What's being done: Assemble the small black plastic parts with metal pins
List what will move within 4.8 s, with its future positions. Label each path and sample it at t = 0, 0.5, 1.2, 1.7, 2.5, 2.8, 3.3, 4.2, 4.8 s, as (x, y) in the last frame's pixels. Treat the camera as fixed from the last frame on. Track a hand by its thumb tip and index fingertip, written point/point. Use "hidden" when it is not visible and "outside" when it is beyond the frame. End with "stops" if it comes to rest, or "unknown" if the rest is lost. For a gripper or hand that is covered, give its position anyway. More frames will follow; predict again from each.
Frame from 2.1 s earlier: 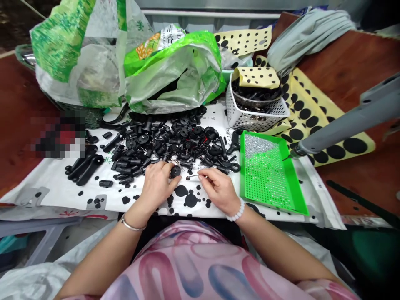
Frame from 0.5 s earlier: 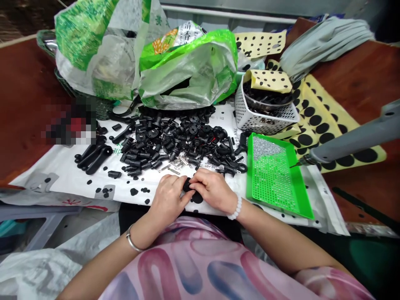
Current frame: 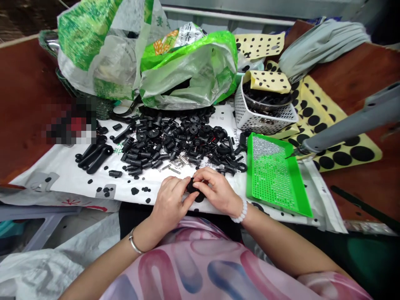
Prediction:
black round plastic disc: (191, 185) (192, 186) (185, 190) (184, 194) (186, 195) (191, 191) (200, 181) (189, 180) (190, 187)
short black plastic tube: hidden hidden hidden hidden hidden hidden (156, 163) (174, 177) (178, 185)
left hand: (196, 191)/(192, 180) (186, 193)/(190, 190) (177, 188)/(187, 187) (175, 192)/(183, 190) (178, 192)/(186, 190) (176, 189)/(183, 180) (161, 165)/(160, 162) (180, 179)/(180, 173) (176, 183)/(178, 181)
right hand: (196, 182)/(196, 186) (198, 184)/(196, 185) (189, 196)/(186, 187) (184, 207)/(181, 185) (195, 197)/(188, 193) (198, 192)/(193, 189) (207, 183)/(203, 180) (197, 182)/(193, 179) (197, 189)/(192, 185)

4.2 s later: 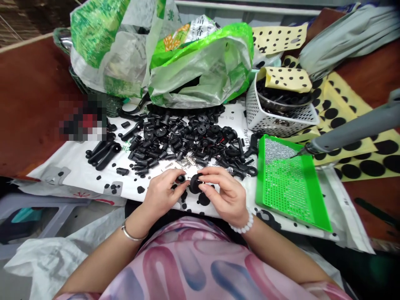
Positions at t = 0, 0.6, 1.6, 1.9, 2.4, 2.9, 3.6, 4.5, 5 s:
black round plastic disc: (195, 183) (196, 191) (203, 188) (200, 195) (199, 197) (205, 194) (204, 189) hidden hidden
short black plastic tube: (180, 179) (183, 187) (195, 189) (193, 194) (192, 197) (197, 194) (198, 189) hidden hidden
left hand: (186, 181)/(186, 175) (182, 185)/(184, 183) (193, 191)/(195, 187) (192, 194)/(193, 192) (191, 195)/(190, 197) (196, 199)/(196, 193) (193, 193)/(199, 186) (169, 156)/(170, 151) (195, 164)/(194, 163)
right hand: (204, 186)/(200, 183) (203, 193)/(199, 190) (207, 199)/(201, 181) (206, 202)/(198, 186) (199, 207)/(195, 191) (204, 182)/(205, 204) (200, 192)/(200, 191) (202, 130)/(198, 130) (214, 144)/(207, 140)

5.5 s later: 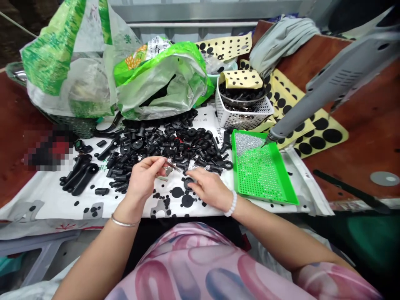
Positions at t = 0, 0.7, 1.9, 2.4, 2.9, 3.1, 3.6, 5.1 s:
black round plastic disc: (188, 182) (188, 181) (180, 186) (177, 191) (180, 192) (180, 194) (182, 198) (184, 191)
thin metal pin: (173, 166) (203, 172) (187, 185) (186, 189) (184, 193) (184, 194) (174, 194) hidden
left hand: (164, 159)/(165, 160) (193, 187)/(189, 176) (185, 188)/(181, 179) (175, 184)/(177, 183) (179, 198)/(181, 185) (182, 202)/(180, 187) (173, 201)/(177, 187) (133, 176)/(122, 178)
right hand: (190, 183)/(185, 176) (210, 175)/(205, 174) (188, 184)/(190, 189) (184, 193)/(181, 191) (186, 198)/(182, 197) (188, 196)/(183, 198) (189, 196)/(183, 196) (190, 192)/(186, 188)

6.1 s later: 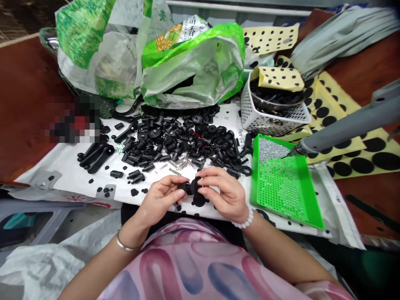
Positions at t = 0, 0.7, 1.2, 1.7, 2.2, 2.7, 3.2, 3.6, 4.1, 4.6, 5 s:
black round plastic disc: (196, 187) (195, 195) (193, 198) (197, 189) (197, 193) hidden hidden hidden hidden hidden hidden
short black plastic tube: (185, 187) (185, 195) (186, 198) (191, 192) (191, 193) hidden hidden hidden hidden hidden hidden
thin metal pin: hidden hidden hidden hidden hidden hidden hidden hidden hidden (203, 181) (208, 198)
left hand: (186, 192)/(186, 182) (181, 193)/(183, 191) (187, 198)/(186, 194) (190, 193)/(188, 189) (193, 193)/(190, 191) (183, 187)/(181, 171) (142, 179)/(142, 171) (143, 176)/(143, 169) (165, 160)/(162, 152) (166, 155)/(164, 149) (190, 132)/(188, 128)
right hand: (203, 189)/(198, 186) (202, 193)/(198, 192) (199, 197)/(193, 198) (195, 195)/(198, 186) (194, 203)/(192, 181) (216, 158)/(216, 144) (196, 164)/(194, 162) (186, 163)/(188, 167) (195, 168)/(195, 172) (214, 184)/(207, 180) (218, 199)/(210, 197)

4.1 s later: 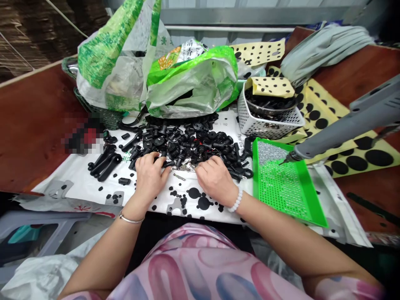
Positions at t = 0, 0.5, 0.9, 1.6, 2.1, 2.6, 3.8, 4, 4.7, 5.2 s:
black round plastic disc: hidden hidden hidden hidden (198, 172) (200, 182) (199, 184) (197, 185) (196, 188) (197, 192)
thin metal pin: hidden (207, 184) (213, 200) (216, 197) (214, 184) (208, 187) (205, 191) (205, 191) (203, 190) hidden
left hand: (170, 166)/(167, 159) (171, 161)/(169, 156) (192, 139)/(190, 135) (199, 127)/(197, 124) (198, 171)/(195, 168) (198, 176)/(197, 177) (197, 185)/(199, 177) (194, 183)/(198, 178) (192, 187)/(195, 178) (197, 195)/(197, 185)
right hand: (198, 172)/(199, 176) (217, 186)/(211, 182) (223, 200)/(215, 199) (227, 201)/(220, 196) (225, 190)/(222, 186) (218, 194)/(211, 190) (212, 197)/(206, 196) (215, 197)/(207, 195) (214, 199)/(207, 197) (202, 198)/(200, 195)

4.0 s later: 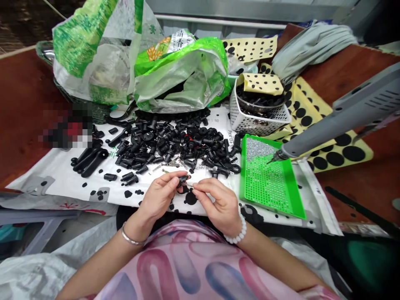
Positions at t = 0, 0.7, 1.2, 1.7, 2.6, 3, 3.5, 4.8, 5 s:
black round plastic disc: (182, 180) (182, 183) (183, 188) (184, 190) (183, 192) (189, 195) (187, 195) (184, 189) (186, 189)
left hand: (180, 178)/(185, 174) (178, 182)/(181, 174) (182, 190)/(183, 180) (184, 197)/(187, 183) (175, 195)/(183, 190) (177, 194)/(185, 189) (175, 194)/(184, 190) (130, 185)/(127, 180) (134, 182)/(131, 176)
right hand: (199, 192)/(191, 190) (198, 193)/(191, 192) (187, 193)/(185, 190) (187, 193)/(189, 189) (186, 199)/(183, 189) (185, 204)/(184, 184) (182, 210)/(184, 184) (189, 190)/(185, 188) (190, 189)/(187, 187)

